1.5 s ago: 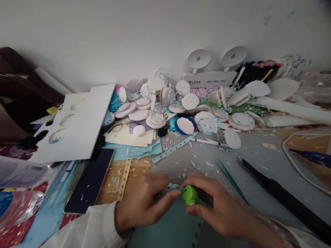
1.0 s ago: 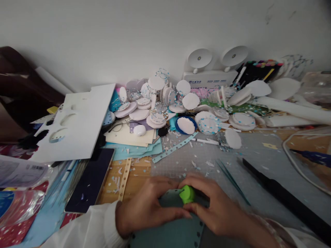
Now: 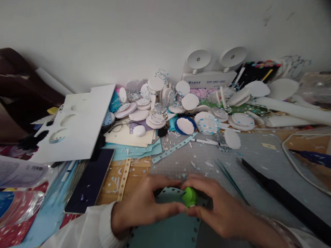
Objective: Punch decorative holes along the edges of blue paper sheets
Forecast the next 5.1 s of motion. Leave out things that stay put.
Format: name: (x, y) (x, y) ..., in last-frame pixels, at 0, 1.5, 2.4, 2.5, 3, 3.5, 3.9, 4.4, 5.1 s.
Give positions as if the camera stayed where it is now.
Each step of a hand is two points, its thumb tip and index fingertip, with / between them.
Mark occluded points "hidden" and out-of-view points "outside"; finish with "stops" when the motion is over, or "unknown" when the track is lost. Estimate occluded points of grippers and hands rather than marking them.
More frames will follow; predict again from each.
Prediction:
small green craft punch: (189, 196) (190, 196) (196, 175) (203, 168) (200, 167) (210, 169) (198, 196) (182, 181) (171, 175)
blue paper sheet with star-punched edges: (165, 227) (163, 227) (165, 220) (165, 221) (167, 225) (167, 220) outside (206, 240) (197, 223)
left hand: (185, 210)/(187, 188) (182, 193)/(188, 185) (177, 183)/(181, 182) (178, 184)/(181, 185) (179, 191)/(182, 193) (167, 177)/(170, 171) (180, 203)/(181, 183) (186, 191)/(184, 173) (170, 178)/(173, 167)
right hand: (188, 208)/(181, 196) (188, 207)/(180, 194) (193, 183)/(186, 178) (206, 165)/(190, 170) (207, 161)/(183, 163) (217, 165)/(195, 167) (198, 203)/(196, 202) (195, 202)/(188, 191) (192, 190)/(210, 199)

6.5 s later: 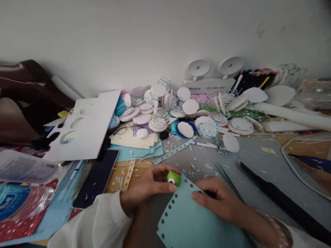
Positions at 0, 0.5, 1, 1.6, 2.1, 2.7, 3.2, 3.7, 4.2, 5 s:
small green craft punch: (174, 179) (176, 182) (177, 184) (177, 186) (177, 186) (177, 190) (174, 185) (177, 187) (175, 182) (174, 178)
blue paper sheet with star-punched edges: (195, 222) (198, 224) (194, 222) (196, 226) (196, 225) (193, 227) (191, 225) (190, 227) (195, 223) (203, 220)
left hand: (178, 191)/(178, 174) (179, 196)/(182, 177) (185, 204)/(183, 186) (186, 206)/(179, 191) (185, 205)/(180, 189) (189, 206)/(176, 193) (187, 199)/(174, 188) (191, 199)/(176, 191) (186, 195)/(176, 186) (181, 189)/(178, 184)
right hand: (190, 193)/(207, 205) (190, 191)/(206, 203) (187, 192)/(196, 204) (187, 190)/(201, 203) (188, 192)/(202, 205) (185, 193)/(200, 206) (183, 201)/(183, 189) (177, 199)/(175, 179) (187, 185)/(193, 192) (195, 182)/(203, 195)

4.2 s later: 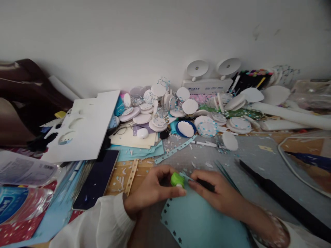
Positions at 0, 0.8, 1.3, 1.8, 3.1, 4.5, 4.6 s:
small green craft punch: (177, 180) (176, 176) (179, 177) (180, 179) (180, 185) (176, 170) (176, 168)
blue paper sheet with star-punched edges: (198, 220) (206, 217) (202, 215) (202, 216) (202, 220) (211, 221) (217, 225)
left hand: (189, 192)/(178, 184) (183, 187)/(181, 182) (178, 171)/(184, 185) (183, 176)/(188, 178) (189, 202)/(182, 187) (183, 176)/(183, 175) (182, 173)/(183, 169)
right hand: (189, 183)/(194, 190) (197, 180)/(205, 192) (198, 177)/(209, 190) (197, 178)/(208, 192) (194, 182)/(199, 193) (199, 185)/(193, 179) (206, 186)/(202, 185)

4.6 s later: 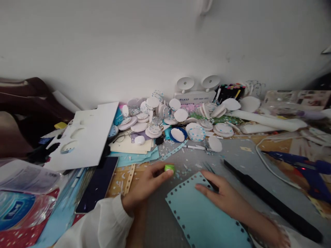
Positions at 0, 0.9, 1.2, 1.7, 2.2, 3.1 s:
small green craft punch: (170, 169) (181, 170) stops
blue paper sheet with star-punched edges: (205, 216) (192, 233) (184, 234) (184, 234) (185, 233) (179, 233)
left hand: (174, 172)/(176, 169) (169, 184)/(170, 178) (170, 202)/(174, 204) (173, 209)/(174, 204) (177, 220)/(178, 202) (165, 226)/(167, 202)
right hand: (195, 183)/(193, 183) (202, 205)/(200, 208) (193, 200)/(188, 194) (191, 206)/(182, 202) (197, 214)/(182, 202) (199, 225)/(184, 205)

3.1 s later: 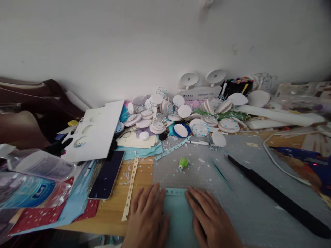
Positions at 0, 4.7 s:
blue paper sheet with star-punched edges: (180, 219) (161, 216)
short blue punched paper strip: (176, 192) (181, 198)
left hand: (167, 213)/(169, 192) (174, 220)/(183, 197)

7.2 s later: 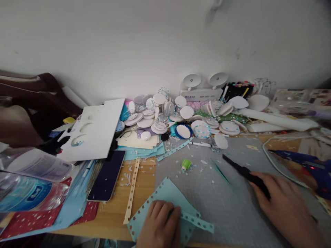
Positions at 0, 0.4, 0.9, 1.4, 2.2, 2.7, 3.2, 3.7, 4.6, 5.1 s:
small green craft punch: (186, 165) (186, 165) (186, 165) (186, 165) (193, 157) (193, 165) (190, 175) (188, 176) (186, 180) (185, 178)
blue paper sheet with star-punched edges: (163, 210) (177, 211) (204, 227) (201, 220) (183, 196) (182, 195) (181, 197) (181, 199) (182, 205) (184, 206)
short blue punched paper strip: (195, 221) (165, 185) (146, 191) hidden hidden hidden hidden hidden hidden hidden
left hand: (173, 220)/(182, 209) (168, 206)/(168, 206) (145, 199)/(144, 189) (148, 240)/(150, 197) (185, 184)/(181, 197) (185, 180)/(173, 192) (186, 180)/(169, 188) (186, 181)/(170, 188) (182, 185)/(170, 190) (182, 188)/(171, 191)
right hand: (253, 181)/(252, 175) (217, 212)/(213, 207) (230, 210)/(223, 207) (231, 207)/(227, 209) (193, 155)/(189, 164) (194, 167)/(189, 172) (185, 183)/(186, 178) (183, 186)/(182, 179) (179, 194)/(179, 179) (181, 185)/(180, 180)

